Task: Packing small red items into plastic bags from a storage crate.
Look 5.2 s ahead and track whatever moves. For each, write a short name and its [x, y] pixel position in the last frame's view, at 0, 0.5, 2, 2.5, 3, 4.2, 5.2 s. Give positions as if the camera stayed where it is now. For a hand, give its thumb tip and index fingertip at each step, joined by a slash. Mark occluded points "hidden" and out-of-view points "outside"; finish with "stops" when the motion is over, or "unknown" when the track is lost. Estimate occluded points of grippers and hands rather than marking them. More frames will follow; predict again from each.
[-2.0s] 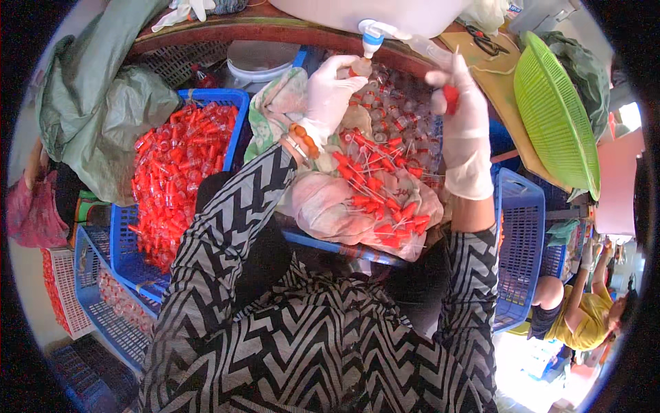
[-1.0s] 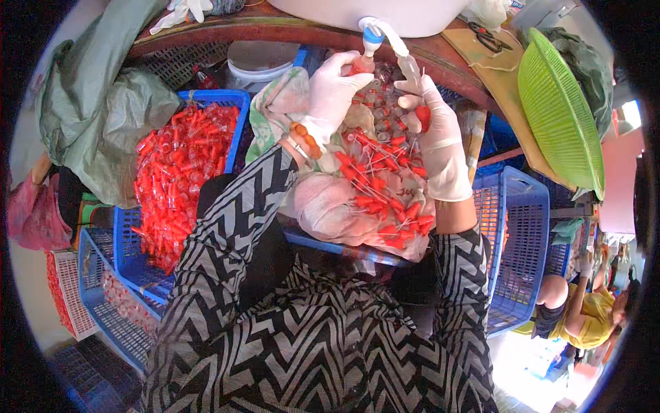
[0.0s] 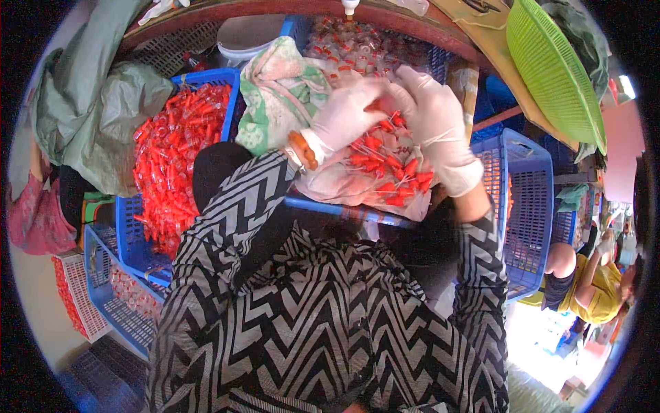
small clear bottle with red base: [383, 104] [380, 128] [376, 171] hidden hidden hidden hidden
red cap with applicator wand: [409, 99] [415, 130] [393, 172] hidden hidden hidden hidden
left hand: [385, 115]/[389, 88] [386, 144]/[390, 128] [368, 184]/[385, 155] [161, 148]/[148, 136] [353, 66]/[349, 63] [361, 95]/[366, 88] [343, 33]/[341, 16]
right hand: [391, 87]/[406, 86] [412, 138]/[413, 111] [407, 165]/[385, 165] [344, 123]/[349, 114] [368, 137]/[367, 138] [429, 101]/[420, 88] [436, 58]/[403, 58]

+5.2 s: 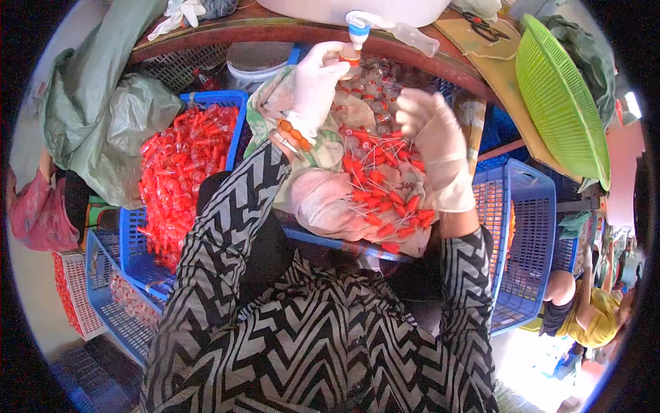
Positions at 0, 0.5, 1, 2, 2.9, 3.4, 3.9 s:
white tap lever with clear extension: [406, 34] [404, 33] [396, 31] [395, 47] hidden hidden hidden
small clear bottle with red base: [349, 62] [350, 65] [353, 61] [352, 63] [356, 122] [373, 176] [375, 180]
red cap with applicator wand: hidden hidden hidden hidden [380, 216] [419, 203] [411, 203]
left hand: [347, 66]/[345, 48] [341, 75]/[345, 57] [361, 71]/[350, 53] [357, 75]/[351, 56] [361, 136]/[357, 116] [374, 190]/[380, 163] [373, 192]/[388, 165]
right hand: [438, 94]/[405, 94] [453, 45]/[418, 46] [442, 30]/[413, 34] [421, 65]/[394, 73] [376, 217]/[376, 210] [415, 205]/[408, 198] [412, 209]/[407, 203]

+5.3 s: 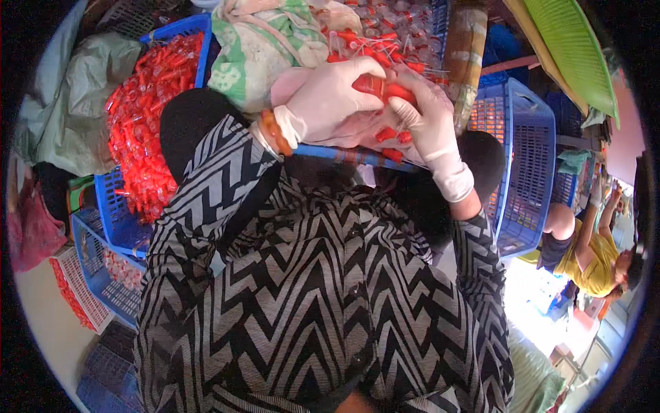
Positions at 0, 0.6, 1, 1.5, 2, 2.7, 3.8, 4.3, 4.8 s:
small clear bottle with red base: [369, 85] [378, 141] [343, 114] hidden hidden hidden hidden hidden hidden
red cap with applicator wand: [399, 94] [393, 144] [364, 108] hidden hidden hidden hidden hidden hidden
small clear bottle with red base: hidden hidden hidden hidden hidden outside outside outside [380, 4]
red cap with applicator wand: hidden hidden hidden hidden [398, 88] [420, 84] outside outside [419, 26]
left hand: [375, 101]/[382, 77] [367, 151]/[381, 131] [337, 125]/[346, 94] [318, 16]/[319, 9] [353, 26]/[339, 17] outside outside outside [382, 15]/outside
right hand: [391, 98]/[396, 78] [391, 129]/[376, 144] [381, 114]/[377, 106] [352, 92]/[351, 84] [393, 66]/[391, 65] [415, 61]/[392, 56] outside outside outside/[414, 5]

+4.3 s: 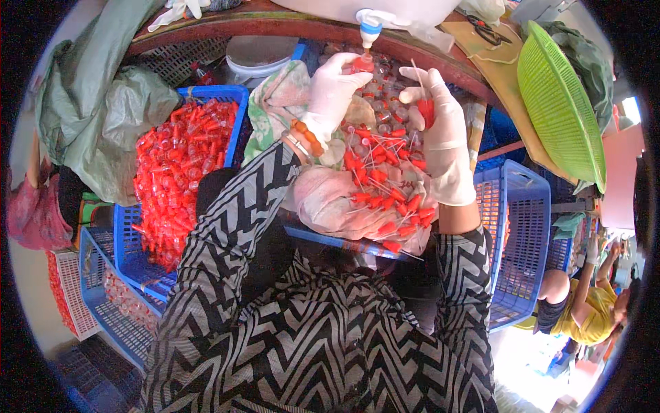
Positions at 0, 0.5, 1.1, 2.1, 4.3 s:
small clear bottle with red base: [361, 65] [389, 110] [389, 166] [382, 192] [286, 173]
red cap with applicator wand: [426, 108] [419, 136] [411, 163] [399, 200] [311, 164]
left hand: [369, 76]/[365, 59] [390, 120]/[398, 94] [393, 176]/[400, 171] [384, 201]/[396, 184] [293, 187]/[285, 151]
right hand: [428, 74]/[405, 76] [406, 110]/[417, 113] [409, 170]/[409, 156] [399, 191]/[385, 218] [382, 192]/[384, 184]

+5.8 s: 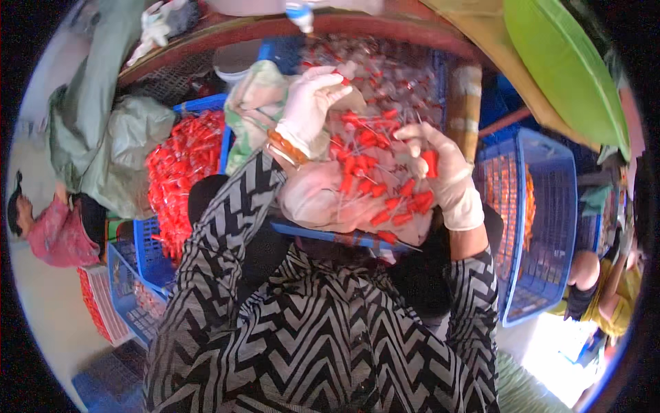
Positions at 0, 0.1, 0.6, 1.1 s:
small clear bottle with red base: [340, 78] [321, 68] [310, 50] [312, 46]
red cap with applicator wand: [429, 161] [419, 164] [419, 163] [407, 99]
left hand: [326, 78]/[332, 69] [306, 76]/[312, 68] [308, 59]/[310, 45] [309, 55]/[311, 38]
right hand: [423, 125]/[399, 136] [414, 128]/[392, 139] [416, 127]/[394, 140] [403, 52]/[378, 65]

